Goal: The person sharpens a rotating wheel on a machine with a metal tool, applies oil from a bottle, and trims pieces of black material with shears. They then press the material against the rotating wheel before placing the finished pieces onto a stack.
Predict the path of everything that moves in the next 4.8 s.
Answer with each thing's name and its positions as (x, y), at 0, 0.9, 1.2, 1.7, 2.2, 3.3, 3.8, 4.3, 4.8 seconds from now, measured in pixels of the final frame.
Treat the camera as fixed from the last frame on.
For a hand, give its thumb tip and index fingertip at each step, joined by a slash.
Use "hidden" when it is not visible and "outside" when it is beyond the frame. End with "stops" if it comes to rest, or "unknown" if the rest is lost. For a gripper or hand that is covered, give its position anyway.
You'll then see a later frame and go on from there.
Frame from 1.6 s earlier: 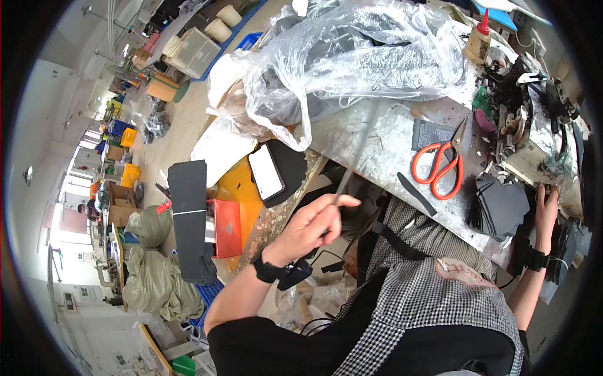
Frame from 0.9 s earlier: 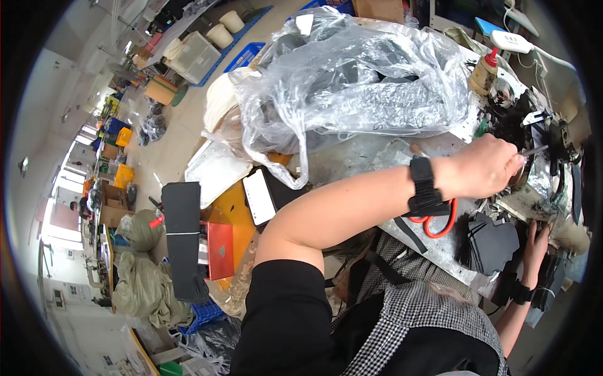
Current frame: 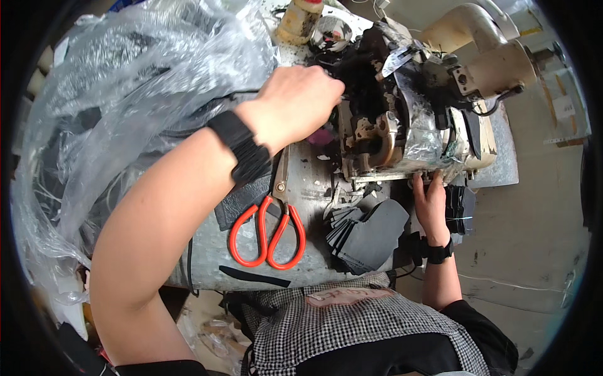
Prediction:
thin metal rod tool: hidden hidden hidden hidden hidden hidden (422, 150) (415, 138) (412, 137)
left hand: (335, 102)/(323, 100) (358, 111)/(363, 110) (350, 112)/(362, 110) (351, 107)/(365, 108) (354, 100)/(364, 100) (325, 104)/(306, 108) (410, 156)/(390, 161) (410, 143)/(384, 149) (407, 142)/(383, 148)
right hand: (415, 176)/(426, 173) (421, 183)/(431, 187) (422, 185)/(430, 184) (421, 185)/(430, 183) (419, 183)/(428, 183) (403, 181)/(415, 184) (407, 174)/(400, 176) (399, 174)/(397, 177) (399, 174)/(396, 175)

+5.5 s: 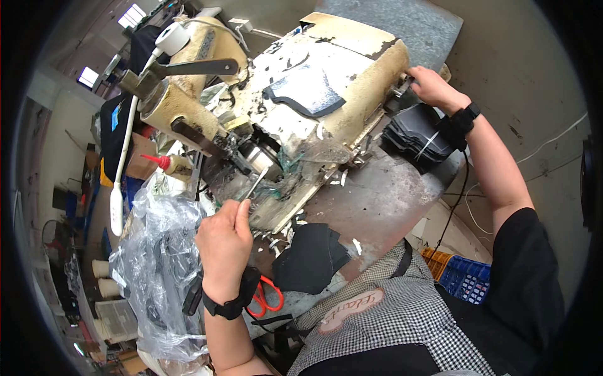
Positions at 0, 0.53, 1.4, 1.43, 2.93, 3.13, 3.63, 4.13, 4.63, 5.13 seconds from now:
right hand: (414, 82)/(410, 77) (420, 99)/(410, 96) (413, 102)/(415, 100) (415, 102)/(417, 100) (314, 181)/(323, 181) (315, 182)/(324, 185) (315, 180)/(323, 179) (316, 180)/(324, 177) (324, 179)/(325, 176) (320, 177)/(331, 172)

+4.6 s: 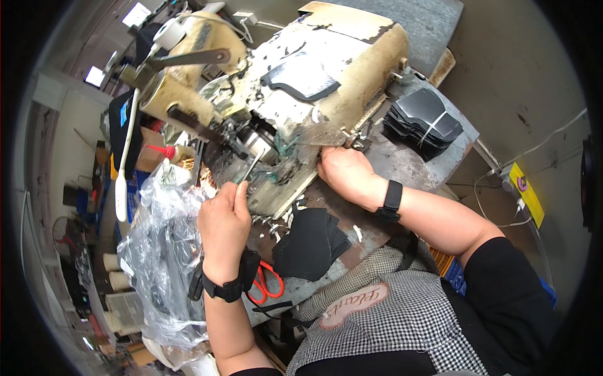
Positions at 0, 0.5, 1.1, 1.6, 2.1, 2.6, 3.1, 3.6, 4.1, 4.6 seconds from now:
left hand: (243, 184)/(237, 202) (248, 183)/(240, 198) (252, 180)/(247, 193) (252, 179)/(246, 192) (252, 179)/(247, 192) (252, 180)/(246, 193) (252, 180)/(246, 193) (253, 181)/(245, 192) (252, 179)/(245, 193) (248, 183)/(241, 198)
right hand: (329, 164)/(331, 161) (325, 162)/(336, 157) (329, 160)/(341, 150) (329, 158)/(340, 147) (330, 160)/(342, 147) (329, 160)/(341, 150) (329, 159)/(340, 149) (329, 160)/(340, 149) (330, 160)/(340, 150) (327, 162)/(337, 154)

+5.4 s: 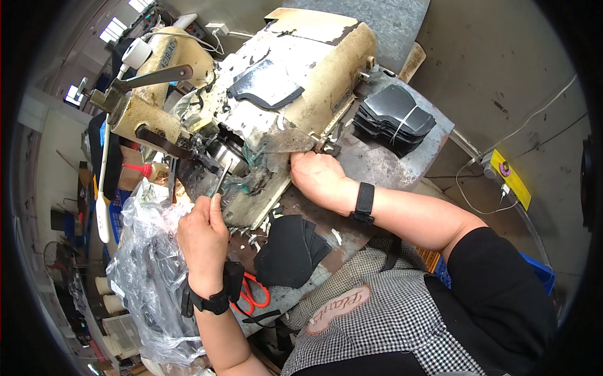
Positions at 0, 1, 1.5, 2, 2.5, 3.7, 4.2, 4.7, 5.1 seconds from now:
right hand: (301, 170)/(304, 165) (304, 169)/(305, 166) (303, 166)/(309, 162) (299, 166)/(308, 162) (298, 166)/(310, 159) (297, 166)/(312, 159) (300, 169)/(314, 160) (306, 112)/(305, 133) (296, 162)/(304, 157)

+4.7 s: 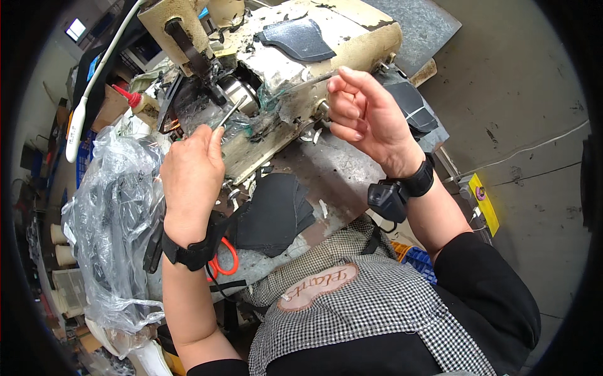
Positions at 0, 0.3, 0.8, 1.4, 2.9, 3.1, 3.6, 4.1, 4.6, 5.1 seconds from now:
thin metal rod tool: (229, 115) (230, 113) (230, 119) (162, 214) (174, 224) stops
left hand: (218, 131)/(206, 148) (219, 130)/(206, 147) (221, 134)/(209, 149) (166, 229)/(170, 241) (187, 251)/(182, 243) (200, 244)/(196, 236) (204, 249)/(199, 242) (201, 244)/(198, 237) (202, 248)/(199, 243) (208, 245)/(204, 240)
right hand: (342, 69)/(332, 90) (307, 120)/(313, 119) (295, 138)/(308, 128) (310, 120)/(310, 124) (358, 96)/(361, 106) (314, 142)/(324, 139) (308, 120)/(300, 131) (336, 136)/(345, 120) (331, 135)/(344, 124) (329, 110)/(333, 124)

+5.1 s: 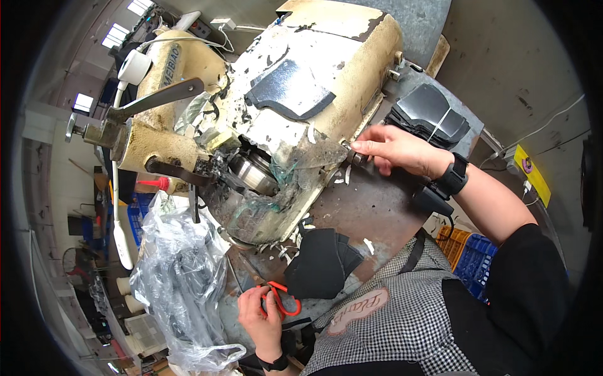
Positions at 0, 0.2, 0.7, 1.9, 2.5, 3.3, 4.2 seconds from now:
left hand: (270, 294)/(266, 291) (271, 293)/(268, 291) (272, 299)/(269, 297) (260, 321)/(257, 307) (270, 310)/(266, 311) (258, 329)/(252, 321) (290, 304)/(281, 296)
right hand: (350, 150)/(359, 157) (358, 169)/(362, 156) (367, 155)/(369, 142) (367, 150)/(370, 134) (368, 141)/(372, 133) (361, 152)/(367, 139) (355, 160)/(361, 138)

